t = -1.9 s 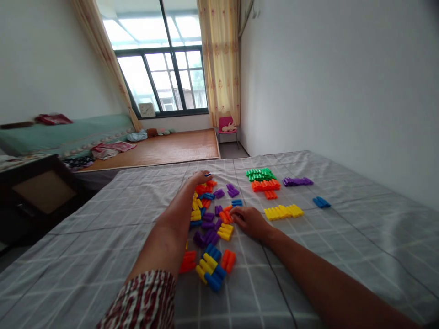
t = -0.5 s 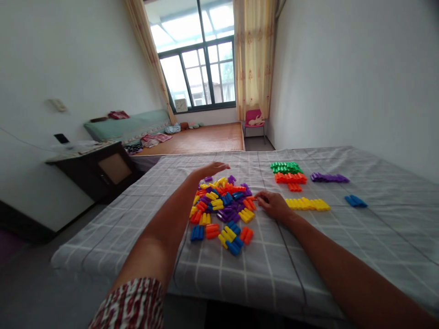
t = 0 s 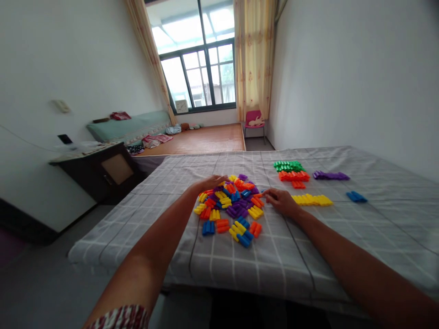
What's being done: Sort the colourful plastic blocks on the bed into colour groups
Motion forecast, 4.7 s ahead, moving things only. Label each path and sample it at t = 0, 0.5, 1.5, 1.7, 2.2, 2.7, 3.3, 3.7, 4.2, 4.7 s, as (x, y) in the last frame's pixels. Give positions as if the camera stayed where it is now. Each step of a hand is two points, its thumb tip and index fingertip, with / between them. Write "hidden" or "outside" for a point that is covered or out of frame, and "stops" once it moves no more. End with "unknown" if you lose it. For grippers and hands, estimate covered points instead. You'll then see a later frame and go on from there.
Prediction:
purple plastic block: hidden hidden (277, 184) (322, 183) (347, 166) (332, 170) (338, 173) (343, 176) stops
purple plastic block: hidden hidden hidden hidden hidden hidden hidden (247, 194) (252, 189) (318, 174)
left hand: (225, 177)/(228, 183) (202, 188)/(202, 193) (193, 188)/(198, 188) (193, 188)/(198, 189) (196, 185)/(198, 186) (197, 187)/(198, 185) stops
right hand: (266, 197)/(263, 196) (246, 204)/(243, 203) (273, 187)/(269, 183) (312, 182)/(311, 179) (341, 166)/(343, 165) (333, 169)/(333, 169) (331, 168)/(330, 167) (252, 193)/(248, 192) (252, 191)/(250, 185) (319, 177)/(328, 177)

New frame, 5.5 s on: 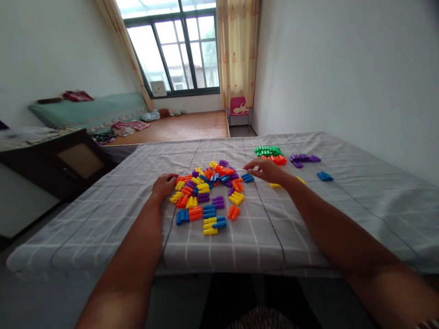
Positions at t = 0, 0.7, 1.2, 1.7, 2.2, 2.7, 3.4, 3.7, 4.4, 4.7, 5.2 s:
purple plastic block: (230, 191) (231, 190) (252, 162) (306, 161) (306, 163) stops
purple plastic block: hidden hidden hidden hidden hidden (234, 172) (314, 157) (315, 164) stops
purple plastic block: (224, 164) (224, 164) (224, 164) (224, 164) (224, 164) (224, 164) (224, 164) (224, 164) (224, 164) (222, 164) (256, 147)
right hand: (252, 172)/(248, 170) (228, 187)/(229, 182) (254, 162)/(256, 160) (308, 162)/(310, 161) (285, 154)/(284, 154) (232, 178)/(236, 176) (316, 156)/(320, 156) (316, 162)/(319, 162) (240, 163)/(238, 162) (224, 166)/(220, 163) (256, 148)/(259, 146)

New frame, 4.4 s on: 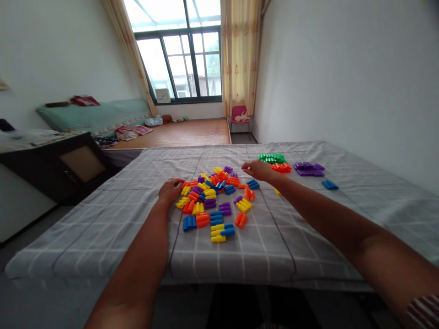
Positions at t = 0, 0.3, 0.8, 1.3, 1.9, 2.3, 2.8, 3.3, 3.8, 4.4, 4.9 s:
purple plastic block: (228, 170) (227, 170) (261, 154) (324, 165) (325, 171) stops
purple plastic block: (210, 204) (210, 204) (210, 204) (210, 204) (210, 204) (210, 204) (209, 204) (285, 153) (323, 169) hidden hidden
right hand: (245, 169)/(243, 169) (229, 172)/(224, 169) (261, 155)/(264, 153) (325, 164)/(329, 167) (329, 165)/(332, 167) (254, 174)/(251, 172) (211, 212)/(205, 203) (284, 159)/(284, 152) (320, 169)/(325, 168) (306, 159)/(305, 157) (239, 198)/(234, 196)

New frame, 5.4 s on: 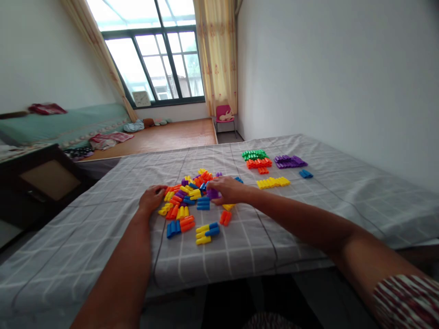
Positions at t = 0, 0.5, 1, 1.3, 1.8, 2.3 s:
purple plastic block: (213, 193) (227, 179) (241, 167) (222, 177) (294, 158) (293, 160)
blue plastic block: (203, 204) (217, 186) (230, 170) (212, 182) (158, 189) (161, 190)
left hand: (164, 190)/(167, 188) (164, 189)/(166, 188) (163, 177)/(166, 173) (208, 176)/(211, 174) (156, 183)/(156, 183) (157, 185)/(159, 184)

